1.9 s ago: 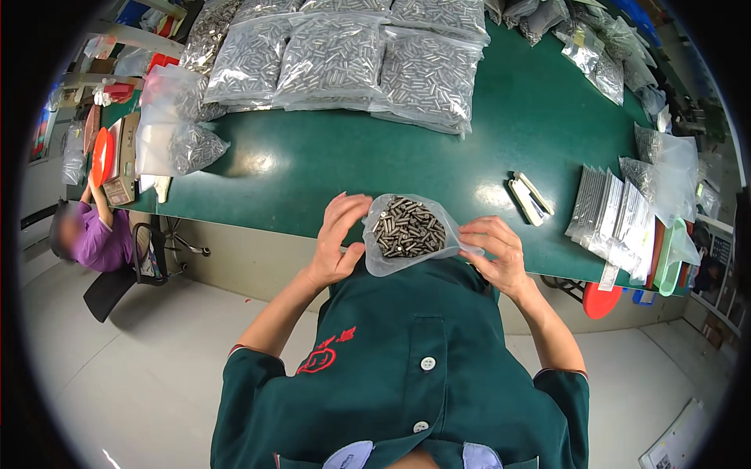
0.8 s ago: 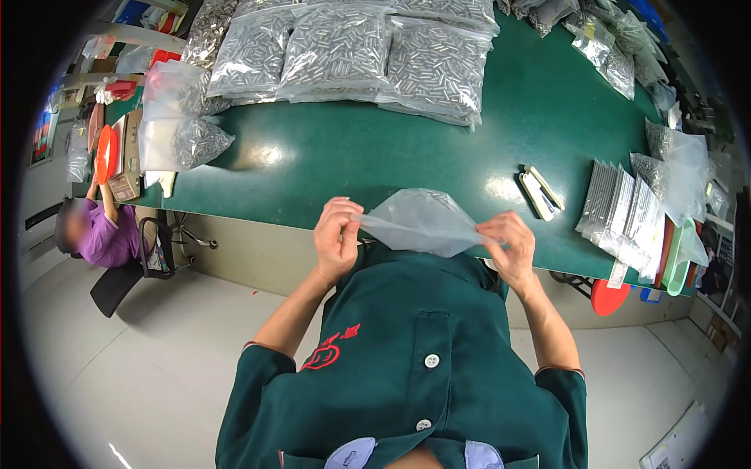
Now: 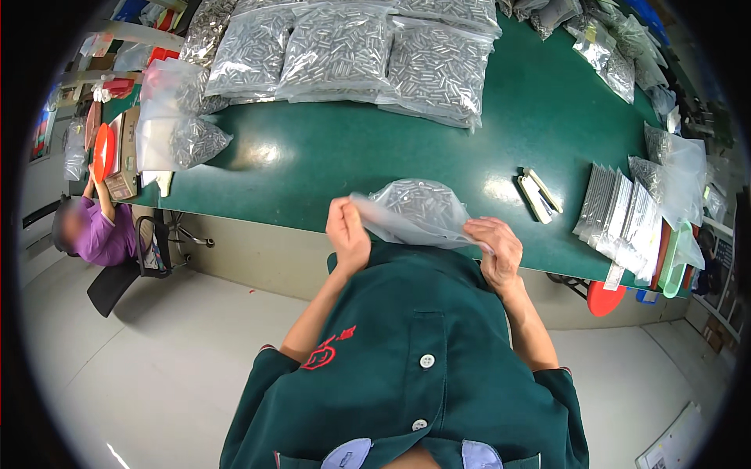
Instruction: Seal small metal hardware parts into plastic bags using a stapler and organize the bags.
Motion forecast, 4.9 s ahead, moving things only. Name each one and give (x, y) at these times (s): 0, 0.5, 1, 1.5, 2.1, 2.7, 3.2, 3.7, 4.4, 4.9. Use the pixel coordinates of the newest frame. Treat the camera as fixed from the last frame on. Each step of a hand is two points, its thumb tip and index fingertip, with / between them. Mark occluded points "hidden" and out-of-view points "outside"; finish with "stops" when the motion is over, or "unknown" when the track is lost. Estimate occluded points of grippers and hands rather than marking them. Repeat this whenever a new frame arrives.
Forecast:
left hand: (345, 205)/(358, 207) (361, 180)/(370, 196) (360, 173)/(369, 187) (360, 174)/(367, 183) (370, 171)/(372, 187) (361, 174)/(367, 176) (372, 182)/(376, 172) (367, 180)/(368, 171) (367, 179)/(373, 169) (360, 180)/(362, 173)
right hand: (471, 239)/(471, 236) (471, 193)/(463, 207) (475, 189)/(468, 203) (486, 202)/(475, 213) (469, 191)/(460, 204) (471, 195)/(474, 191) (463, 205)/(463, 193) (504, 196)/(508, 190) (475, 197)/(470, 188) (480, 204)/(479, 196)

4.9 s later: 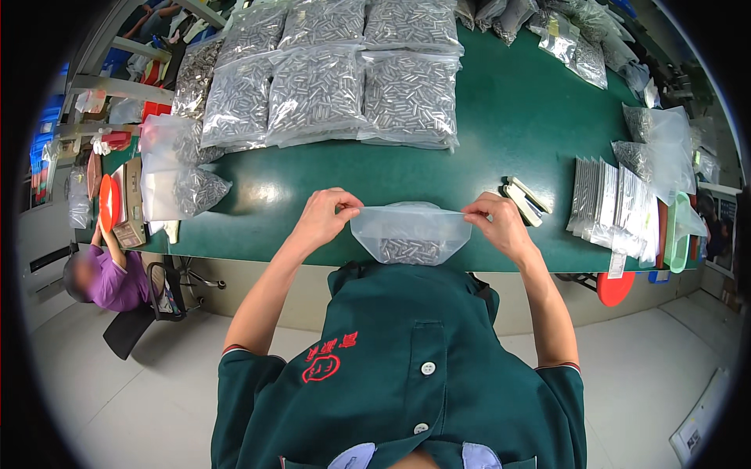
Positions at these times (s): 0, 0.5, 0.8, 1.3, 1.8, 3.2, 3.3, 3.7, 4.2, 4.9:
left hand: (352, 212)/(354, 206) (360, 209)/(363, 210) (368, 215)/(371, 213) (354, 210)/(362, 207) (354, 217)/(362, 212) (348, 215)/(355, 212) (352, 217)/(357, 211) (357, 218)/(363, 209) (403, 217)/(399, 216) (382, 219)/(382, 215)
right hand: (467, 218)/(465, 211) (456, 214)/(454, 215) (452, 215)/(449, 215) (466, 213)/(462, 215) (464, 226)/(460, 220) (463, 220)/(456, 219) (463, 220)/(456, 218) (464, 219)/(457, 217) (466, 217)/(459, 215) (459, 216)/(459, 222)

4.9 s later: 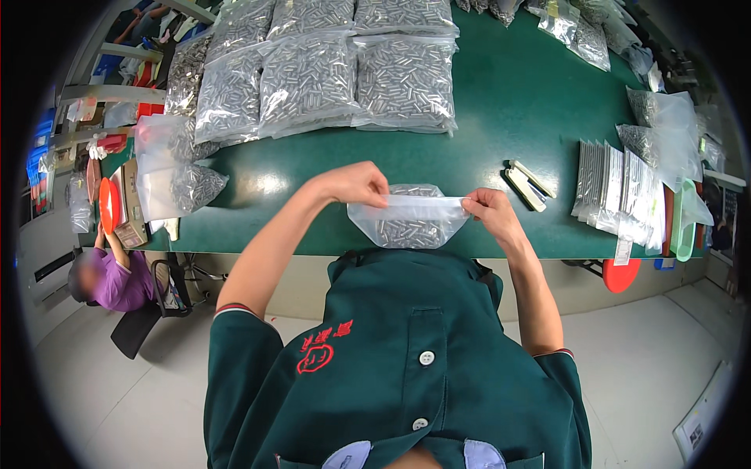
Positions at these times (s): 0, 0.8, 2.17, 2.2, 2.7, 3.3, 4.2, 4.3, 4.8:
cream stapler: (528, 185) (528, 185) (484, 178) (484, 178) (482, 178) (481, 173) (481, 174) (480, 174) (449, 174)
left hand: (380, 206)/(381, 202) (435, 203)/(433, 200) (440, 203)/(442, 199) (440, 203)/(442, 199) (439, 205)/(444, 201) (454, 211)/(446, 198) (426, 204)/(424, 200) (426, 203)/(425, 198) (425, 202)/(426, 175)
right hand: (460, 202)/(460, 208) (465, 201)/(466, 205) (470, 179)/(467, 177) (470, 177)/(467, 176) (477, 158)/(472, 169) (474, 154)/(469, 168) (475, 153)/(471, 166) (471, 154)/(467, 166) (438, 155)/(438, 170)

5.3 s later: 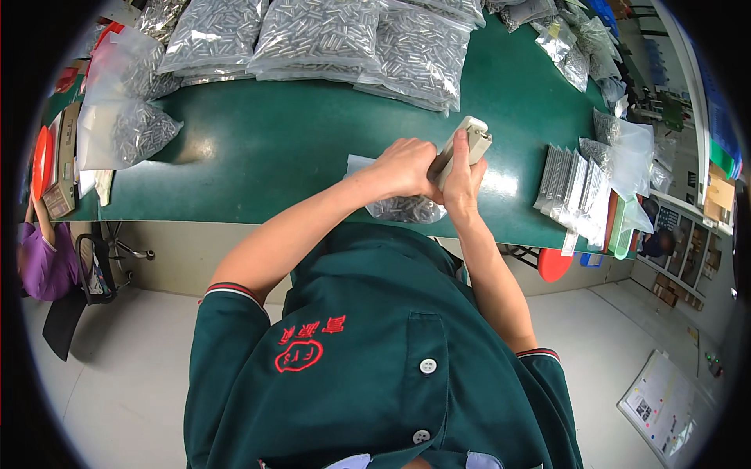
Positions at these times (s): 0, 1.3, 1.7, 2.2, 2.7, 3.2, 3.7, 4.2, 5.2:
cream stapler: (459, 152) (419, 139) (419, 141) (421, 139) (419, 138) (383, 137) (379, 133) (381, 133) (505, 184)
left hand: (428, 194)/(429, 162) (378, 170)/(380, 153) (397, 194)/(379, 168) (359, 172)/(353, 167) (354, 168)/(347, 162) (353, 167)/(347, 166) (356, 179)/(347, 161) (365, 185)/(348, 164) (367, 214)/(349, 156)
right hand: (457, 132)/(446, 146) (413, 116)/(404, 130) (418, 115)/(407, 129) (422, 112)/(409, 127) (420, 111)/(410, 125) (376, 112)/(371, 127) (381, 105)/(374, 122) (383, 103)/(374, 121) (469, 198)/(502, 176)

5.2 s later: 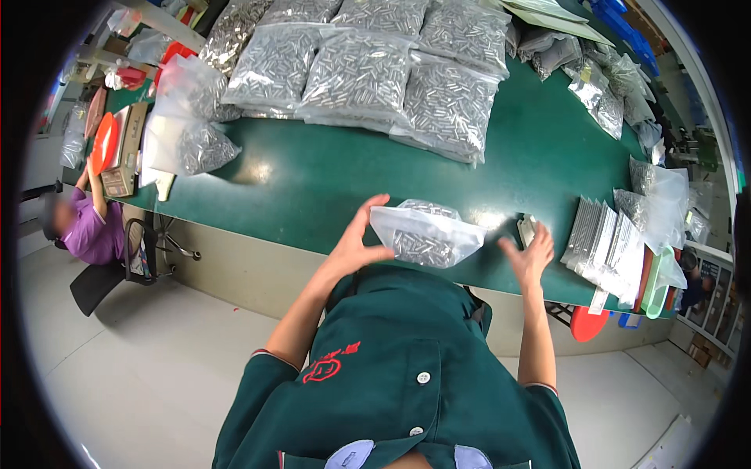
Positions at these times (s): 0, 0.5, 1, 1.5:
clear plastic bag of metal pins: (425, 234) (432, 195) (428, 223) (436, 220)
left hand: (389, 252)/(380, 199) (420, 214)/(406, 191) (400, 212)/(395, 209) (391, 199)/(393, 211)
right hand: (495, 249)/(529, 228) (434, 226)/(439, 202) (471, 201)/(462, 210) (476, 197)/(478, 200)

